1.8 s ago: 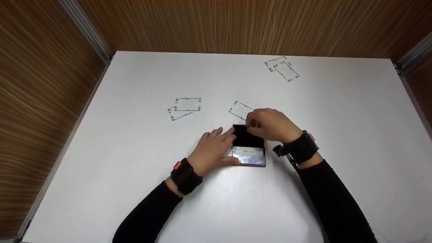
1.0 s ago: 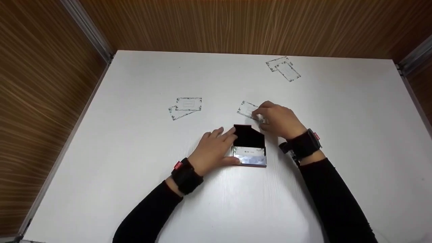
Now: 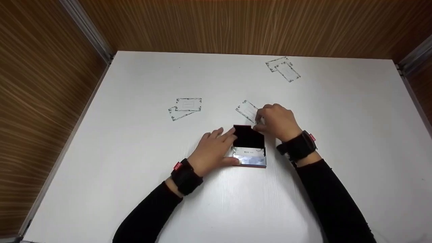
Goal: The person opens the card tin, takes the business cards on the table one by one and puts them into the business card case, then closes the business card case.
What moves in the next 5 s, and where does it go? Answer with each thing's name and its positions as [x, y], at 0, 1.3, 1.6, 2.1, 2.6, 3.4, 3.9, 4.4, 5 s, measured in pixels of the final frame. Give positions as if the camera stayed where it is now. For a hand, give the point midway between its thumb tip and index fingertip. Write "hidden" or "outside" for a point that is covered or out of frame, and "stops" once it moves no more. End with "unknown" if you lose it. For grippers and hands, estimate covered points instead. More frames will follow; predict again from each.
white business card with floral border: [248, 111] [248, 114] [248, 114] [248, 111] [251, 107] [253, 117] [251, 116] [250, 122] [251, 126]
right hand: [260, 124] [262, 121] [261, 119] [259, 117] [262, 108] [264, 109] [261, 109] [260, 115] [261, 119]

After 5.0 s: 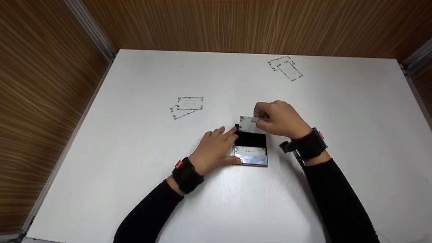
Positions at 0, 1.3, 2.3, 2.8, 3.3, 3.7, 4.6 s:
white business card with floral border: [252, 125] [250, 143] [250, 149] [250, 151] [248, 151] stops
right hand: [263, 118] [259, 136] [260, 145] [260, 146] [259, 148] [257, 149] [215, 114]

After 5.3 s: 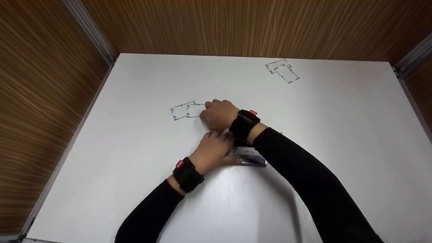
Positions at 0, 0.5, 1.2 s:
white business card with floral border: [198, 111] [204, 122] hidden

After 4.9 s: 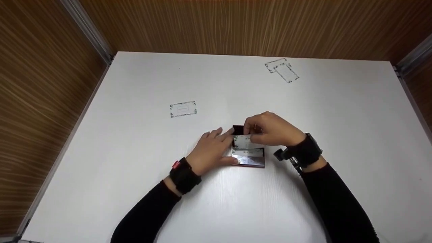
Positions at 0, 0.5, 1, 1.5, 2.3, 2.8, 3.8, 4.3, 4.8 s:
white business card with floral border: [248, 142] [248, 144] [247, 143] [248, 148] [248, 152] stops
right hand: [254, 134] [253, 135] [250, 134] [252, 140] [253, 147] [253, 148] [253, 149] [250, 149] [238, 130]

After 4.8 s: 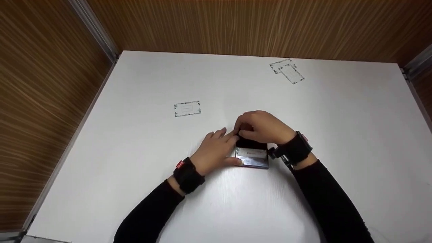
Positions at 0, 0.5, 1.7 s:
white business card with floral border: [187, 109] [187, 109] [206, 106]
right hand: [242, 130] [216, 120] [219, 110]

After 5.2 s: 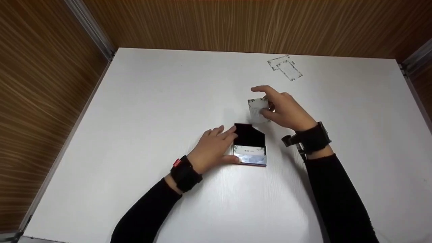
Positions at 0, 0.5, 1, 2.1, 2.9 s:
white business card with floral border: [259, 111] [255, 120] [253, 135] [250, 145] [248, 151]
right hand: [260, 101] [257, 117] [254, 132] [252, 142] [253, 146]

